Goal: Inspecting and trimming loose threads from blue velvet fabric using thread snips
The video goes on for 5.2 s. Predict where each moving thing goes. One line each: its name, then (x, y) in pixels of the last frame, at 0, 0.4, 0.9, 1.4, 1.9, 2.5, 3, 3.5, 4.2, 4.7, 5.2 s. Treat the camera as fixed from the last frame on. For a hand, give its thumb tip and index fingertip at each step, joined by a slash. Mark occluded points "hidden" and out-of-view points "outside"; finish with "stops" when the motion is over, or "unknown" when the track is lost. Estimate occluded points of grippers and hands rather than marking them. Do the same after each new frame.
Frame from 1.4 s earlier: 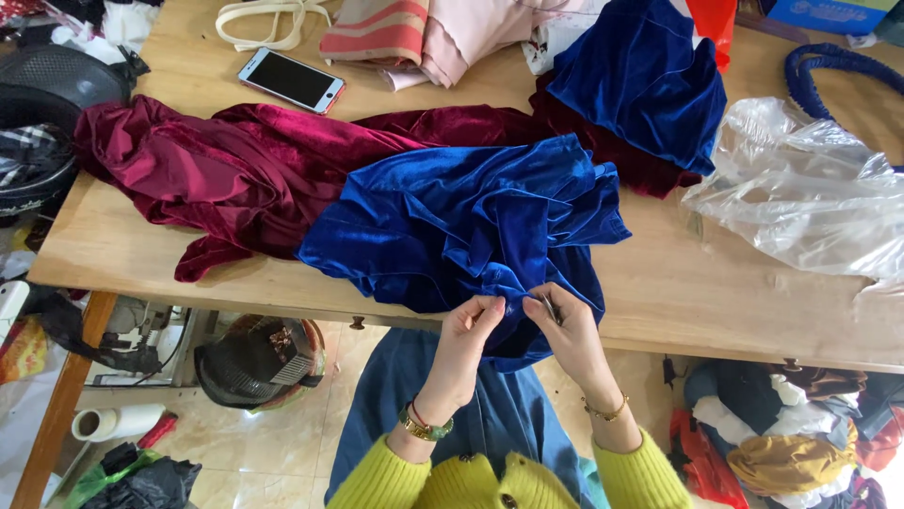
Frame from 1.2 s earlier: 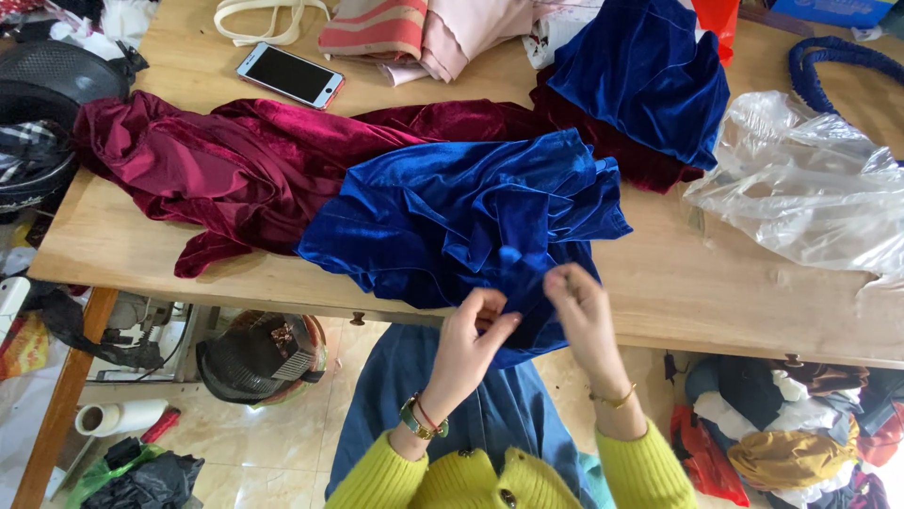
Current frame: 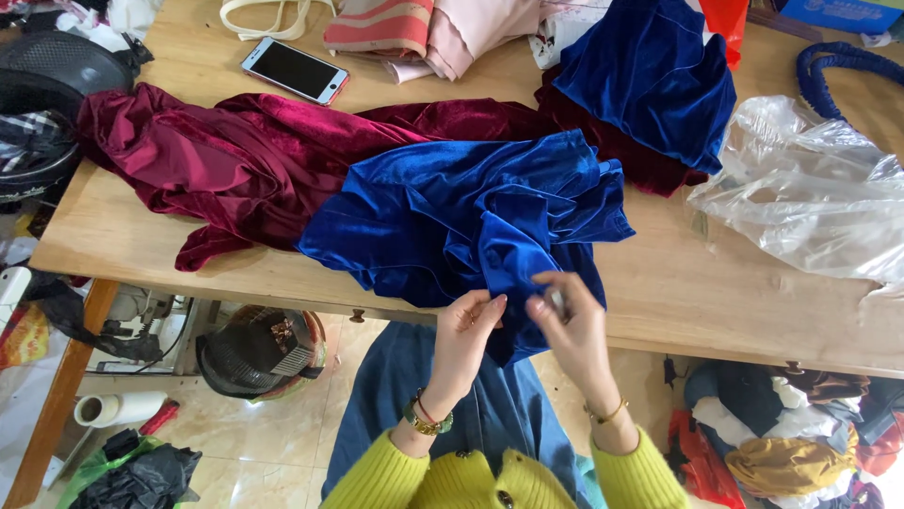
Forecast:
blue velvet garment: (473, 229) (473, 230) (475, 229) (473, 230) (475, 232) (473, 231) (472, 230) (471, 229) (471, 232) (473, 231) (495, 232)
metal thread snips: (557, 301) (557, 300) (555, 302) (586, 260) (549, 311) (586, 274) (566, 335) (658, 306) (659, 262) (669, 272) hidden
left hand: (502, 300)/(506, 303) (519, 315)/(516, 311) (512, 309)/(515, 313) (512, 308)/(513, 312) (508, 302)/(511, 304) (524, 329)/(524, 335) (520, 317)/(524, 320) (512, 316)/(514, 333) (559, 383)/(548, 389) (570, 383)/(584, 352) (440, 268)/(443, 258)
right hand: (527, 299)/(534, 280) (534, 291)/(527, 295) (533, 291)/(526, 300) (565, 247)/(575, 215) (521, 303)/(521, 308) (568, 259)/(560, 263) (525, 324)/(533, 312) (628, 283)/(662, 277) (642, 259)/(656, 236) (587, 311)/(583, 306) (723, 289)/(710, 293)

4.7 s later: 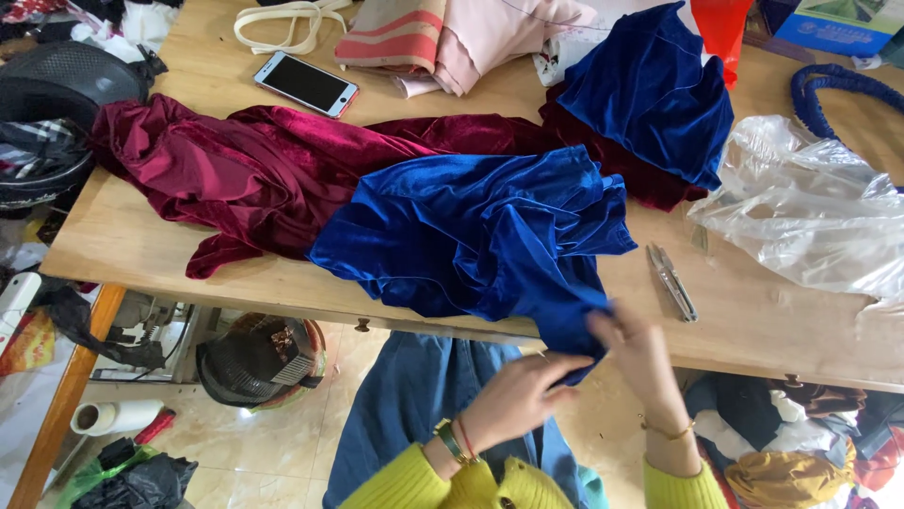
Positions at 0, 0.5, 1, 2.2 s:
blue velvet garment: (480, 240) (502, 242) (502, 245) (499, 239)
left hand: (576, 392)/(590, 360) (447, 277)/(451, 267) (340, 243)/(337, 230) (544, 237)/(541, 215)
right hand: (592, 321)/(587, 316) (725, 300)/(712, 304) (735, 279)/(721, 287) (660, 281)/(673, 268)

